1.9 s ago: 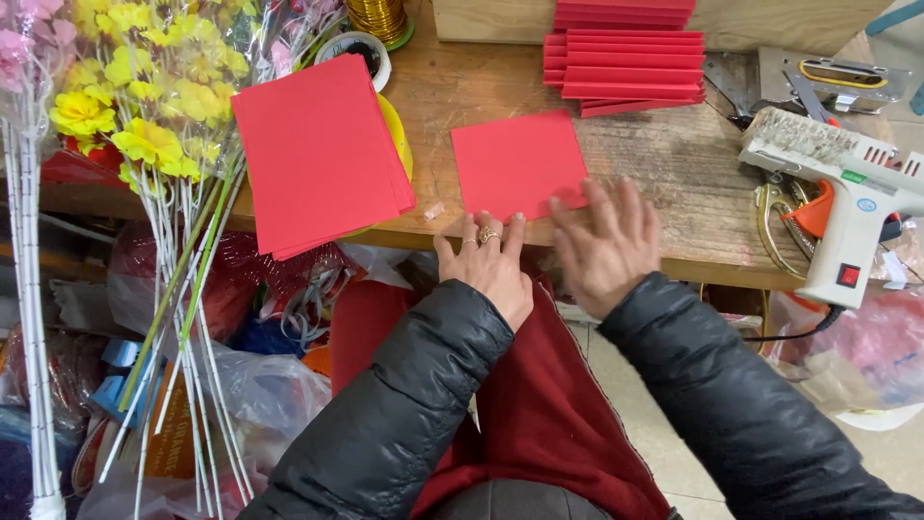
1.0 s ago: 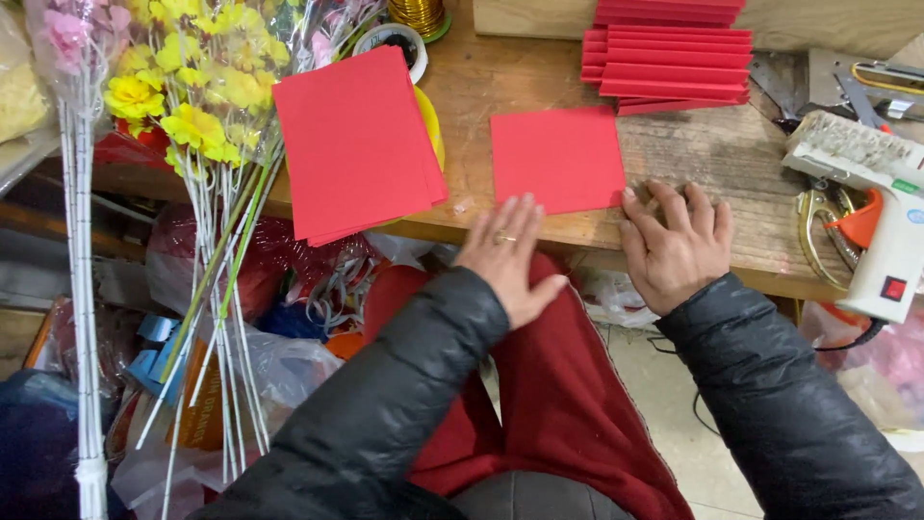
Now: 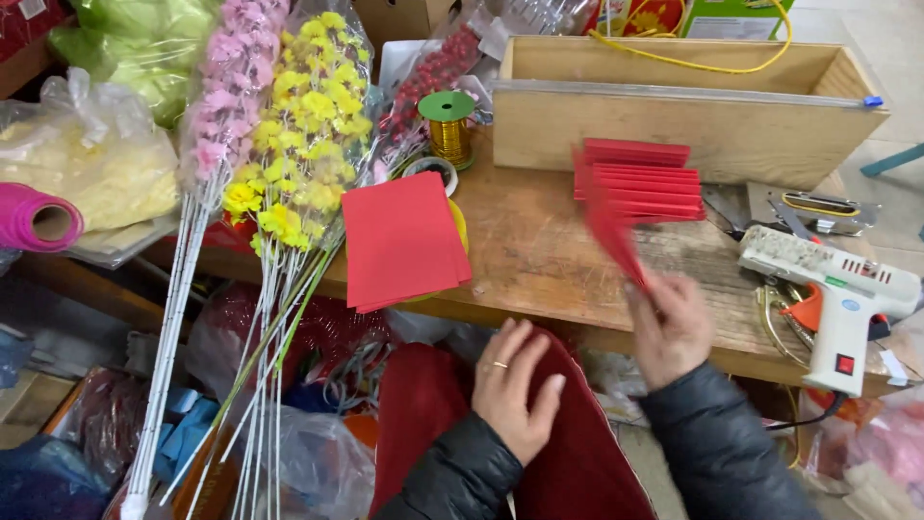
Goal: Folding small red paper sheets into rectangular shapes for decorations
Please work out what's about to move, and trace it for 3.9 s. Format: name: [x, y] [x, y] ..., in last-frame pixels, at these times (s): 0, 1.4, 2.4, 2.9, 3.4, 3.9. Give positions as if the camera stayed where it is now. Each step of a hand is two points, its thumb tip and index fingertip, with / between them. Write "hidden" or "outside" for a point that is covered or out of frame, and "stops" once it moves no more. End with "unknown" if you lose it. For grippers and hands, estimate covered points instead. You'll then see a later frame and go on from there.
small red paper sheet with accordion pleats: [612, 224] [563, 264] stops
left hand: [556, 377]/[542, 340] [548, 296]/[546, 287] [553, 315]/[554, 289] [564, 337]/[559, 293] stops
right hand: [627, 288]/[628, 273] [599, 293]/[606, 287] [590, 306]/[586, 292] [571, 326]/[571, 296] [569, 329]/[570, 295] [565, 332]/[562, 294]

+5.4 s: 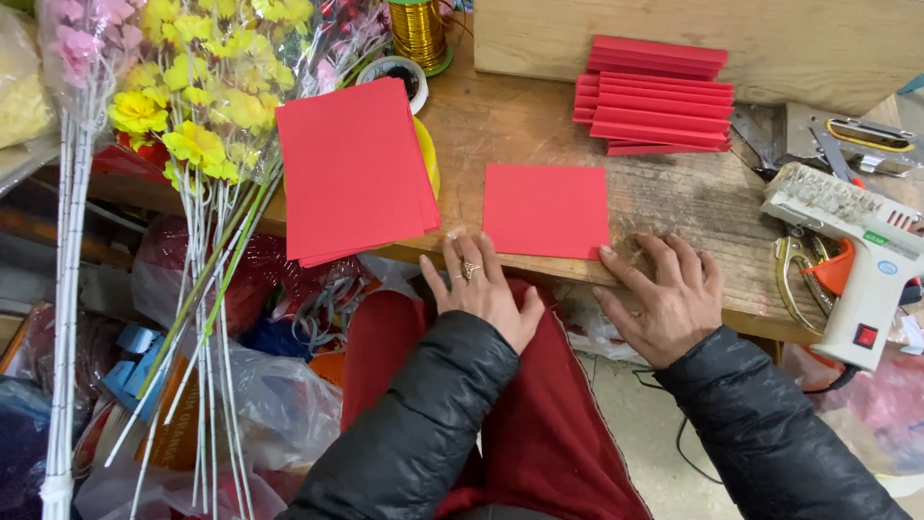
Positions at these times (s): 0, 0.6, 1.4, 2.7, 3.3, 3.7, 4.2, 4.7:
small red paper sheet with accordion pleats: [546, 211] [593, 243] [563, 198] [555, 205] stops
left hand: [530, 298]/[487, 238] [584, 364]/[574, 303] [544, 235]/[557, 212] [530, 240]/[533, 230] [498, 245]/[514, 202] [490, 251]/[502, 201] [487, 250]/[507, 214] [485, 257]/[510, 231]
right hand: [602, 296]/[601, 247] [591, 295]/[579, 299] [622, 212]/[623, 184] [587, 233]/[594, 226] [542, 255]/[525, 237] [528, 260]/[520, 239] [527, 259]/[518, 243] [513, 260]/[514, 236]

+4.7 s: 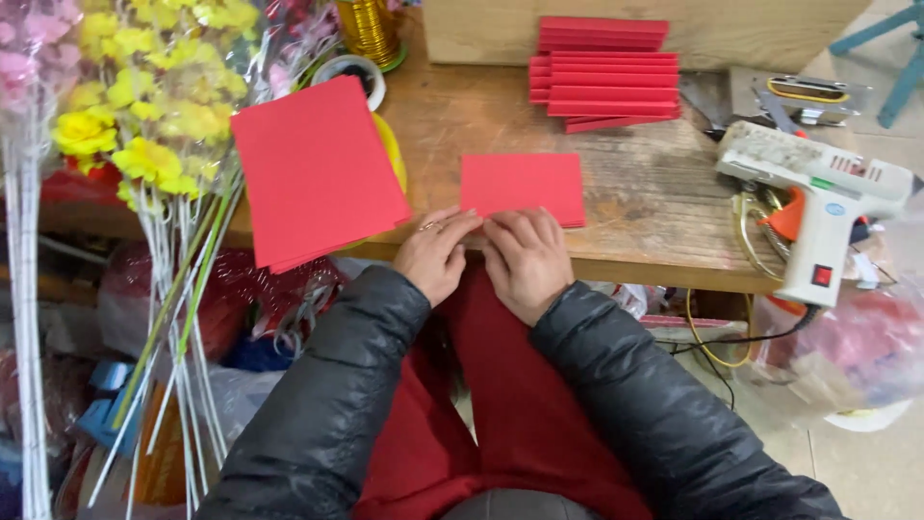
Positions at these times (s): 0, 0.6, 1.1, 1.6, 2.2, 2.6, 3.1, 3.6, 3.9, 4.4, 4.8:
left hand: [460, 249]/[481, 220] [462, 252]/[481, 225] [488, 227]/[483, 226] [497, 216]/[516, 221] [516, 226]/[518, 222] [516, 223]/[520, 221] [518, 224]/[518, 218] [520, 223]/[516, 219] [533, 221]/[517, 215] [473, 223]/[461, 200] [462, 223]/[458, 199]
right hand: [486, 247]/[486, 223] [578, 219]/[577, 210] [582, 223]/[581, 212] [580, 223]/[574, 216] [578, 223]/[570, 218] [557, 224]/[552, 217] [556, 225]/[545, 215] [538, 251]/[538, 222] [567, 247]/[568, 221] stops

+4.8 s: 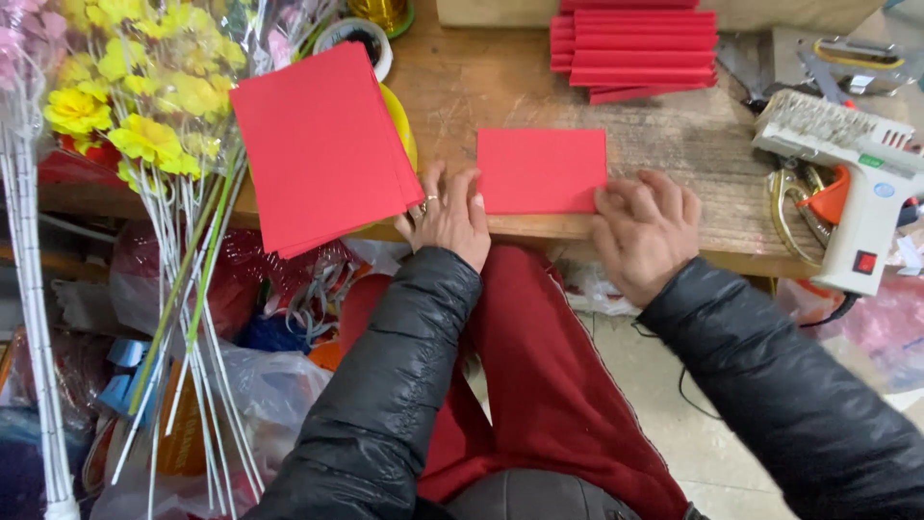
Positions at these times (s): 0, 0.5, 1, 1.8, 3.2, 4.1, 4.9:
small red paper sheet with accordion pleats: [541, 170] [541, 172] [559, 184] [575, 159] [546, 178] stops
left hand: [477, 203]/[472, 177] [480, 202]/[470, 166] [532, 243]/[522, 236] [533, 200]/[548, 187] [530, 212]/[528, 205] [549, 263]/[554, 207] [559, 277]/[559, 213]
right hand: [589, 224]/[591, 195] [598, 229]/[591, 196] [632, 264]/[649, 234] [592, 193]/[591, 191] [580, 204]/[580, 192] [601, 205]/[588, 193] [608, 214]/[602, 209]

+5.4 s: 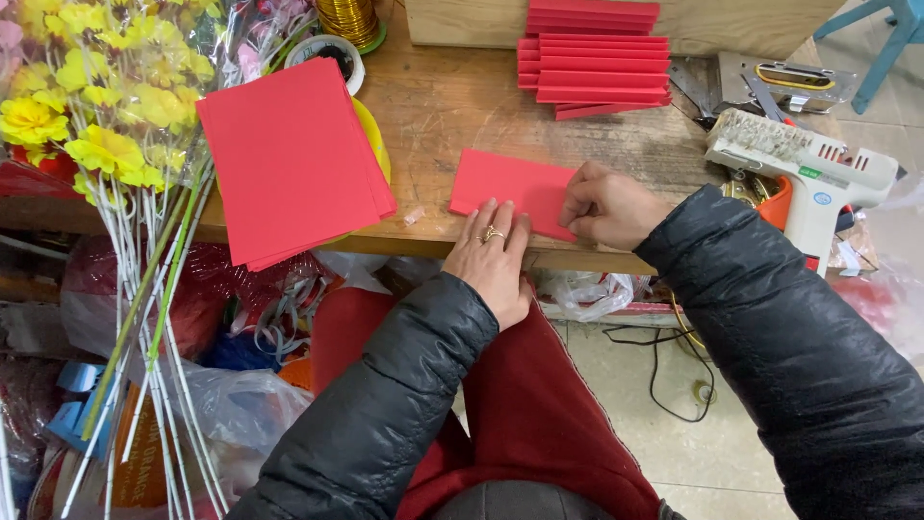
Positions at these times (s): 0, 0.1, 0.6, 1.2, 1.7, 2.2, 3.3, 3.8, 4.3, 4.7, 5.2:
small red paper sheet with accordion pleats: [515, 192] [515, 192] [515, 185] [516, 187] [518, 188] [519, 192] [523, 205] [524, 182] [545, 168] [536, 187] [540, 178]
left hand: [522, 287]/[526, 219] [521, 286]/[525, 218] [518, 287]/[524, 218] [535, 281]/[519, 216] [498, 254]/[481, 201] [475, 253]/[481, 204] [495, 265]/[460, 203] [577, 237]/[516, 197] [533, 199]/[541, 186] [513, 214]/[517, 209] [521, 204]/[521, 194]
right hand: [571, 229]/[565, 224] [572, 228]/[564, 224] [536, 265]/[533, 218] [539, 258]/[530, 221] [534, 260]/[531, 221] [539, 260]/[529, 218] [552, 254]/[546, 221] [543, 248]/[545, 224] [578, 197]/[570, 191] [568, 217]/[564, 205] [572, 198]/[574, 186]

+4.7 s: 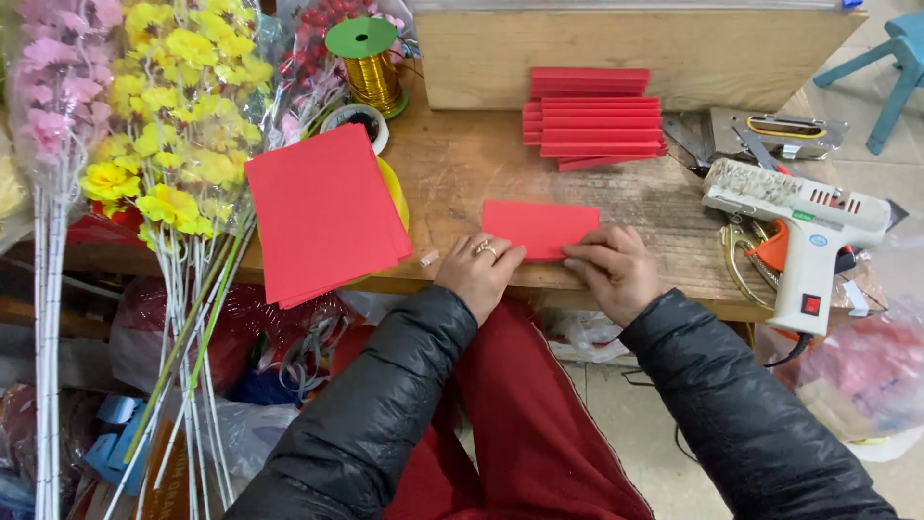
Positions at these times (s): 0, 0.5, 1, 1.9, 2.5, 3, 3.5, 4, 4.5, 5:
left hand: [520, 256]/[523, 252] [527, 247]/[528, 238] [516, 254]/[518, 240] [516, 257]/[518, 246] [513, 257]/[518, 247] [500, 259]/[513, 253] [486, 260]/[498, 241] [467, 258]/[485, 232] [479, 253]/[485, 227] [478, 256]/[484, 225]
right hand: [571, 259]/[567, 248] [577, 241]/[578, 230] [566, 238]/[561, 230] [578, 239]/[568, 228] [582, 244]/[571, 235] [583, 247]/[573, 239] [518, 251]/[512, 240] [518, 254]/[508, 244] stops

